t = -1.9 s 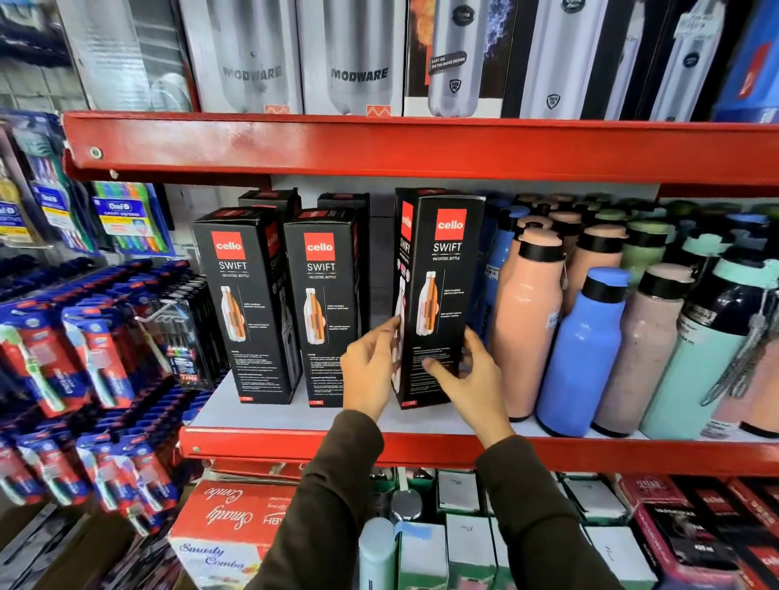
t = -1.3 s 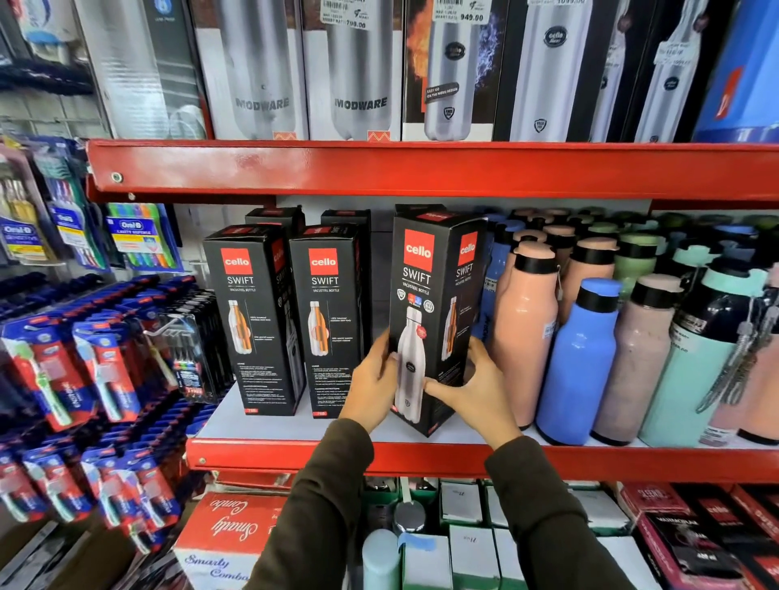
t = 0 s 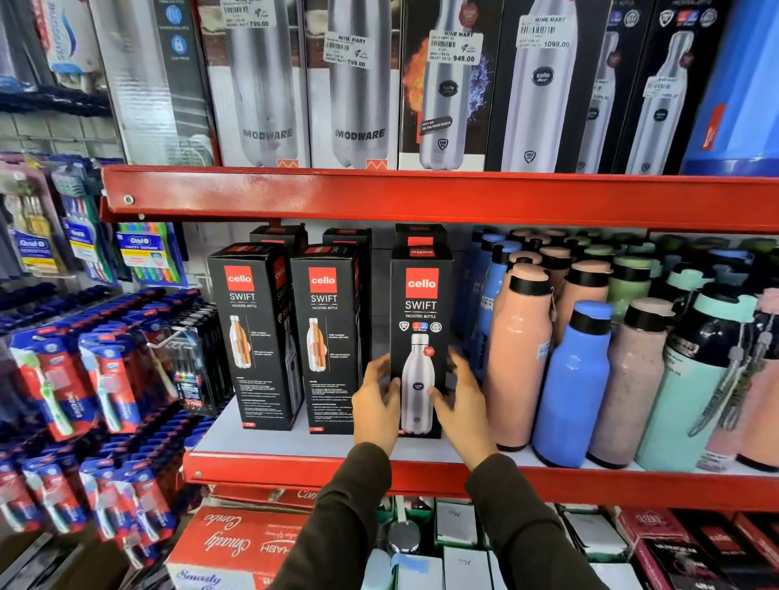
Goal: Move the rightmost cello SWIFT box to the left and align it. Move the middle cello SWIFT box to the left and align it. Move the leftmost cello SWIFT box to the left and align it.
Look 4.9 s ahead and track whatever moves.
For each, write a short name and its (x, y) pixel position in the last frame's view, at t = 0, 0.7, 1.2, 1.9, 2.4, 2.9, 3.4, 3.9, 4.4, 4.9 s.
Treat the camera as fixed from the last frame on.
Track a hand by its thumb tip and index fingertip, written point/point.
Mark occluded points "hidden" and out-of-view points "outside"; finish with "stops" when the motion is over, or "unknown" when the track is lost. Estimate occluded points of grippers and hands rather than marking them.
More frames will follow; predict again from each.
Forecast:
black cello SWIFT bottle box: (329, 339) (329, 339) (330, 336) (323, 328) (320, 336) (315, 331) (334, 337) stops
left hand: (396, 381)/(391, 357) (307, 375)/(289, 342) (306, 366)/(300, 349) (267, 355)/(298, 350) (284, 366)/(287, 340) (296, 371)/(292, 346) (307, 383)/(304, 354) (310, 381)/(305, 352) (249, 368)/(241, 343) (226, 373)/(234, 356)
right hand: (432, 391)/(445, 350) (380, 392)/(379, 369) (346, 376)/(358, 356) (297, 387)/(343, 348) (310, 397)/(347, 346) (335, 383)/(346, 338) (350, 390)/(362, 348) (351, 392)/(360, 360) (305, 385)/(303, 363) (273, 400)/(285, 368)

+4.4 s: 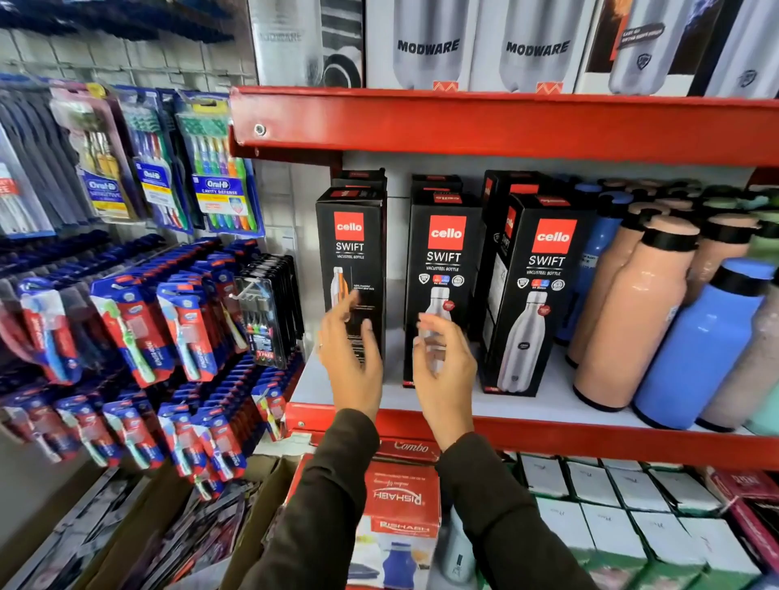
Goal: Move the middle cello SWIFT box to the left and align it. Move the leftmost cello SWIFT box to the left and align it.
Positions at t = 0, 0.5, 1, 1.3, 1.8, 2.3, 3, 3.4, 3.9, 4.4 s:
black cello SWIFT bottle box: (352, 286) (356, 284) (354, 274) (354, 280) (346, 284) (350, 288) (350, 295) (345, 303) stops
left hand: (365, 323)/(355, 297) (328, 327)/(330, 309) (288, 313)/(318, 315) (293, 315)/(302, 302) (315, 329)/(327, 310) (323, 338)/(326, 316) (321, 344)/(320, 326) (317, 360)/(316, 337) (327, 369)/(323, 343) (415, 344)/(398, 322)
right hand: (422, 341)/(420, 318) (377, 355)/(383, 323) (326, 351)/(372, 314) (333, 347)/(378, 310) (343, 345)/(384, 298) (367, 346)/(379, 301) (369, 348)/(375, 329) (368, 365)/(375, 341) (432, 364)/(431, 339) (453, 344)/(466, 325)

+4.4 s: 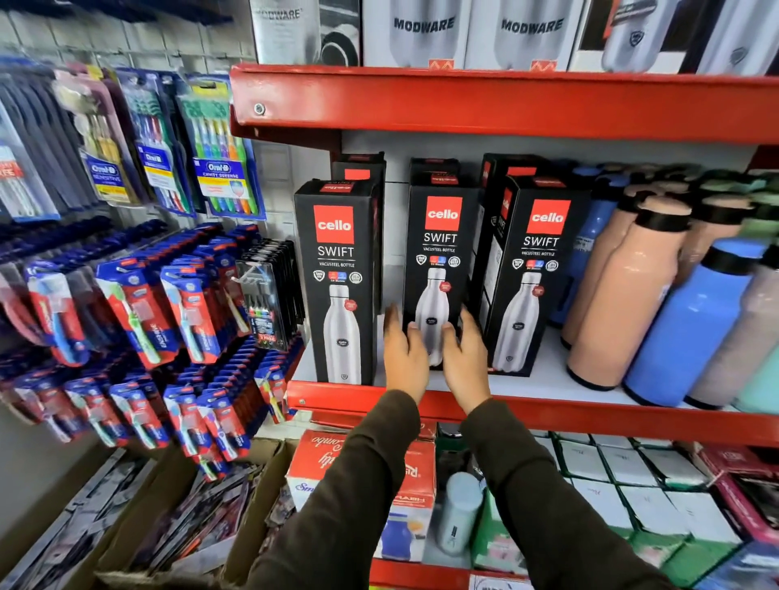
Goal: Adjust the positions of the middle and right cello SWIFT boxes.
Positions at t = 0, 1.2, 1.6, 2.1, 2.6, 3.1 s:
black cello SWIFT bottle box: (526, 277) (526, 277) (526, 277) (524, 280) (526, 289) (536, 297)
black cello SWIFT bottle box: (437, 273) (434, 289) stops
left hand: (411, 324)/(395, 304) (403, 347)/(392, 338) (449, 364)/(446, 337) (503, 325)/(486, 318) (497, 332)/(489, 329) (505, 349)/(496, 346)
right hand: (448, 325)/(461, 307) (463, 351)/(461, 334) (519, 353)/(523, 330) (543, 329)/(549, 317) (551, 338)/(550, 328) (562, 355)/(557, 341)

